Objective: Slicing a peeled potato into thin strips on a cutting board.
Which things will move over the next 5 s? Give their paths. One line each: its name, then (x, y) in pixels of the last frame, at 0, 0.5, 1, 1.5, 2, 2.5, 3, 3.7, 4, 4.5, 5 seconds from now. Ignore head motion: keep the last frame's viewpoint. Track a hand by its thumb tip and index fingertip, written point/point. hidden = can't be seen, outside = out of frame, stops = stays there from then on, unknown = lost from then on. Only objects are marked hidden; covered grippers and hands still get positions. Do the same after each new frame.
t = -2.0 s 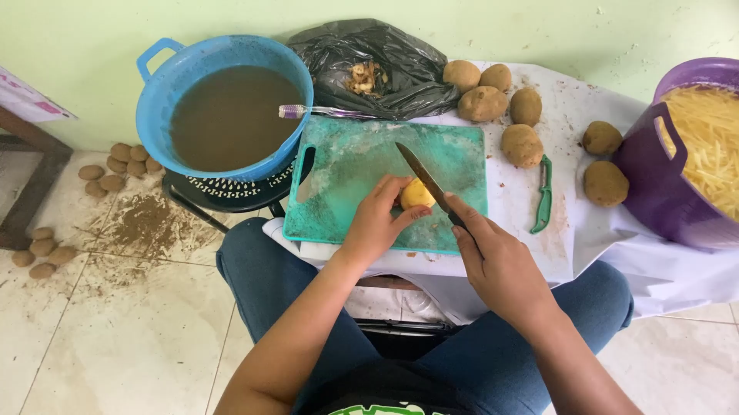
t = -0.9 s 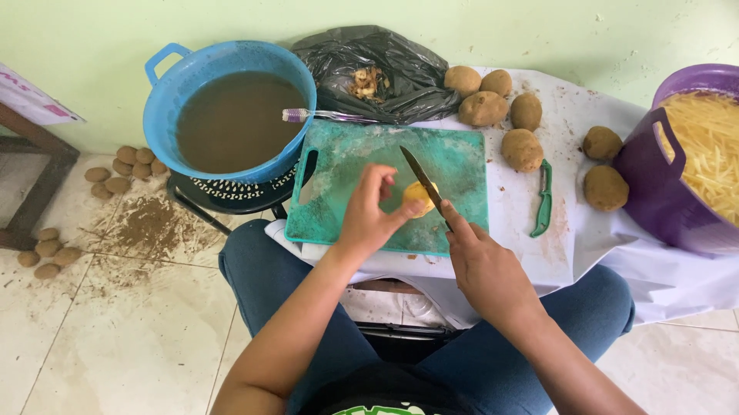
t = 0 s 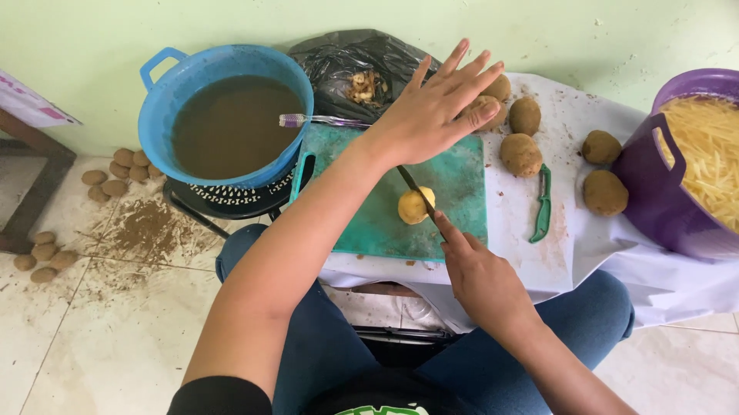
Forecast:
black-handled kitchen knife: (426, 203) (430, 218) (419, 217) (421, 219) (467, 206) (472, 211) (475, 213) (473, 218) (474, 217) (477, 245) (522, 234)
peeled potato: (416, 205) (414, 203) (399, 212) (398, 219) (390, 196) (387, 191) (394, 197) (394, 197) (401, 194) (368, 161) (383, 170)
peeled potato half: hidden hidden (430, 200) (470, 190) stops
left hand: (497, 110)/(503, 65) (469, 142)/(472, 125) (459, 147)/(461, 136) (412, 247)/(412, 200) (391, 219)/(386, 178) (398, 213)/(391, 174) (372, 116)/(386, 104) (398, 190)/(389, 162) (399, 202)/(401, 183) (371, 165)/(362, 143) (386, 180)/(382, 161)
right hand: (449, 250)/(436, 212) (445, 249)/(450, 234) (434, 247)/(443, 244) (435, 247)/(443, 250) (477, 238)/(476, 236) (483, 248)/(482, 239) (482, 252)/(481, 242) (481, 258)/(482, 255) (481, 258)/(482, 252) (494, 281)/(496, 277) (524, 279)/(541, 265)

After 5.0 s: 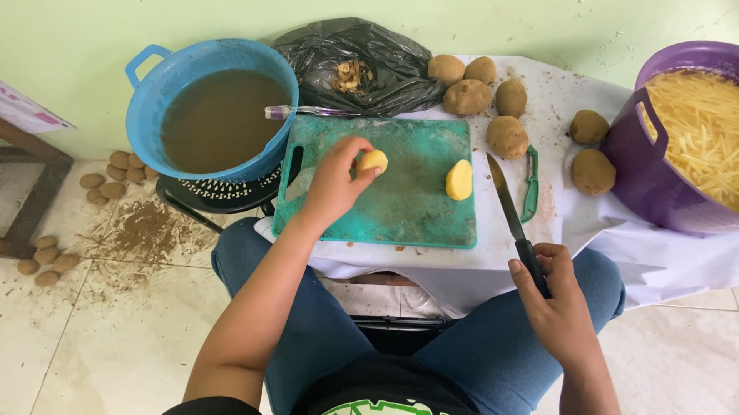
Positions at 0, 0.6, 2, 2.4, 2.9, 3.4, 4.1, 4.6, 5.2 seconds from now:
black-handled kitchen knife: (513, 221) (432, 214) (406, 201) (410, 216) (434, 225) (419, 205) (447, 238) (413, 205) (408, 204)
peeled potato: (371, 164) (378, 194) (382, 189) stops
potato slice: hidden hidden hidden hidden (410, 182) (388, 166) (416, 174) stops
left hand: (375, 174)/(370, 155) (379, 209)/(379, 180) (398, 209)/(378, 184) (399, 208)/(378, 186) (397, 212)/(378, 183) (398, 211)/(378, 182) (395, 208)/(377, 177) stops
right hand: (516, 266)/(534, 251) (445, 249)/(450, 227) (423, 234)/(430, 236) (431, 253)/(434, 247) (449, 256)/(454, 250) (433, 228)/(442, 220) (460, 260)/(464, 281) (423, 235)/(435, 224) (423, 234)/(433, 222)

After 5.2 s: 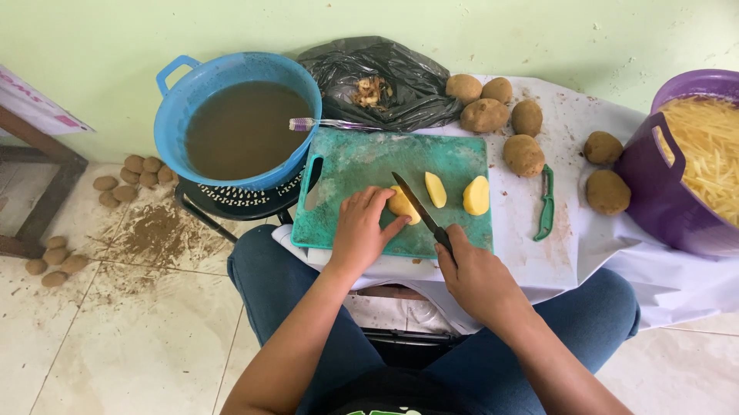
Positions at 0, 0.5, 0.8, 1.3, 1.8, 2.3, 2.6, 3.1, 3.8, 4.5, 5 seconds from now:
black-handled kitchen knife: (426, 218) (426, 221) (424, 222) (442, 248) (428, 223) (425, 222) (424, 225) (433, 235) (465, 225) (421, 232) (418, 231)
potato slice: hidden hidden hidden (425, 216) (408, 186) (404, 187) (406, 191) (415, 193) stops
potato slice: hidden hidden hidden hidden hidden hidden hidden hidden (438, 190) (400, 193) (396, 194)
left hand: (410, 220)/(395, 195) (411, 220)/(395, 195) (410, 219)/(395, 195) (407, 220)/(392, 195) (407, 219)/(389, 196) (403, 219)/(389, 200) (401, 219)/(385, 204) (403, 217)/(386, 204) (396, 216)/(399, 202) (395, 219)/(387, 213) (398, 217)/(388, 213)
right hand: (441, 248)/(449, 237) (440, 250)/(446, 250) (442, 250)/(446, 250) (455, 282)/(460, 276) (440, 253)/(449, 246) (439, 252)/(448, 243) (440, 256)/(447, 248) (449, 266)/(450, 257) (480, 256)/(487, 252) (434, 267)/(443, 255) (435, 264)/(444, 253)

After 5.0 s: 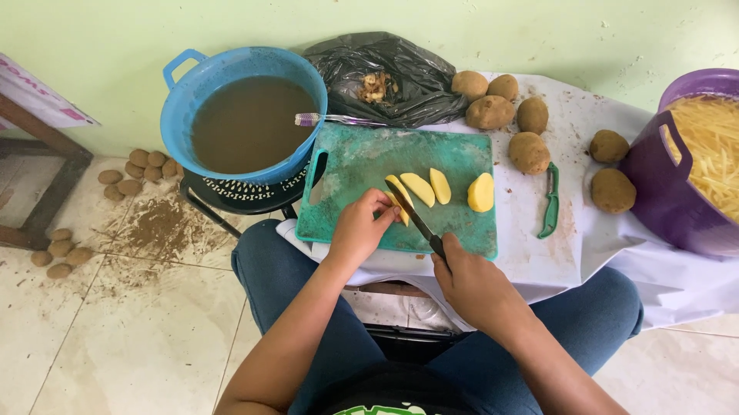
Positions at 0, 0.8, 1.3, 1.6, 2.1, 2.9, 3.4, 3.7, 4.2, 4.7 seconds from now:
black-handled kitchen knife: (421, 226) (423, 233) (436, 233) (464, 233) (453, 219) (446, 193) (400, 214) stops
peeled potato: (397, 209) (398, 207) (387, 208) (372, 197) (383, 205) (387, 186) stops
potato slice: (400, 189) (399, 191) (411, 194) (435, 194) stops
left hand: (401, 212)/(391, 208) (397, 206)/(386, 199) (392, 218)/(380, 193) (368, 205)/(368, 191) (378, 213)/(379, 204) (382, 171)/(393, 180) (375, 167)/(385, 196) (375, 171)/(383, 196) (378, 172)/(385, 192) (383, 176)/(389, 203)
right hand: (437, 259)/(447, 248) (440, 259)/(446, 262) (455, 259)/(462, 276) (487, 260)/(490, 277) (462, 256)/(460, 269) (452, 221)/(456, 222) (403, 230)/(423, 219) stops

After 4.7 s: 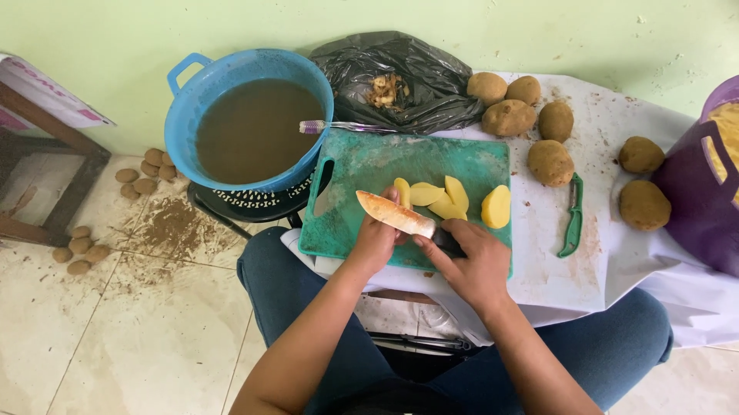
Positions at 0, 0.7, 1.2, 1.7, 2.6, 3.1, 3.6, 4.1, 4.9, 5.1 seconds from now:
black-handled kitchen knife: (416, 224) (414, 224) (413, 225) (415, 225) (417, 225) (419, 224) (464, 198) (430, 227) (452, 227) (434, 241)
peeled potato: (402, 194) (401, 193) (399, 194) (403, 195) (406, 197) (409, 197) (417, 211) (418, 210) (343, 172) (344, 179)
potato slice: (426, 194) (426, 194) (426, 194) (426, 194) (426, 194) (426, 194) (426, 194) (426, 194) (426, 194) (411, 207)
potato slice: (445, 206) (445, 206) (445, 206) (445, 206) (445, 206) (445, 206) (445, 206) (445, 206) (440, 199) (434, 196)
left hand: (395, 185)/(400, 213) (393, 185)/(404, 208) (392, 184)/(399, 212) (394, 186)/(406, 213) (397, 191)/(405, 215) (402, 192)/(409, 218) (415, 206)/(419, 215) (412, 220)/(410, 246) (342, 178)/(347, 165) (346, 185)/(343, 181)
right hand: (417, 241)/(442, 229) (416, 241)/(441, 232) (415, 240)/(440, 229) (417, 240)/(442, 229) (418, 239)/(441, 230) (419, 239)/(443, 231) (463, 217)/(470, 226) (431, 244)/(455, 235) (458, 256)/(464, 235) (452, 269)/(450, 250)

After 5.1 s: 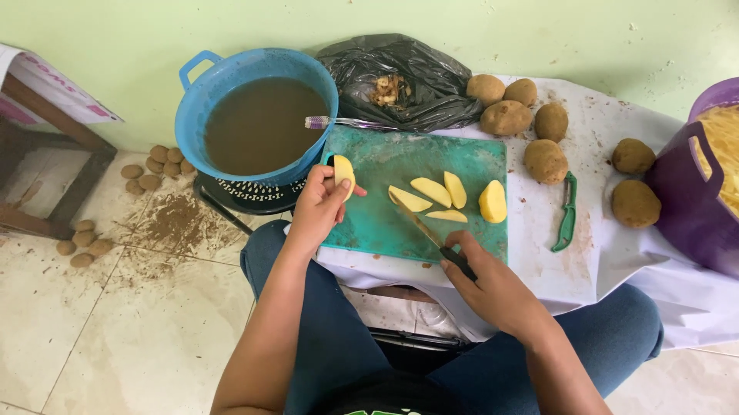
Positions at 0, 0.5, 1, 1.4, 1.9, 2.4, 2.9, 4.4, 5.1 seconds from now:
black-handled kitchen knife: (431, 235) (454, 221) (440, 226) (424, 218) (422, 217) (432, 238) (431, 227) (456, 251) (425, 224)
peeled potato: (344, 175) (387, 212) (403, 211) (402, 211) (402, 210) (399, 207) (403, 209) stops
potato slice: (455, 189) (471, 183) stops
potato slice: (409, 199) (435, 182) stops
potato slice: (431, 191) (448, 180) stops
left hand: (346, 181)/(344, 177) (385, 218)/(376, 215) (399, 231)/(393, 202) (400, 226)/(393, 207) (401, 224)/(392, 207) (397, 223)/(388, 205) (399, 222)/(393, 210) stops
right hand: (448, 262)/(446, 245) (470, 243)/(471, 229) (456, 245)/(458, 227) (439, 233)/(434, 217) (430, 223)/(427, 212) (458, 269)/(448, 253) (448, 244)/(447, 221) (476, 277)/(476, 267) (443, 236)/(439, 223)

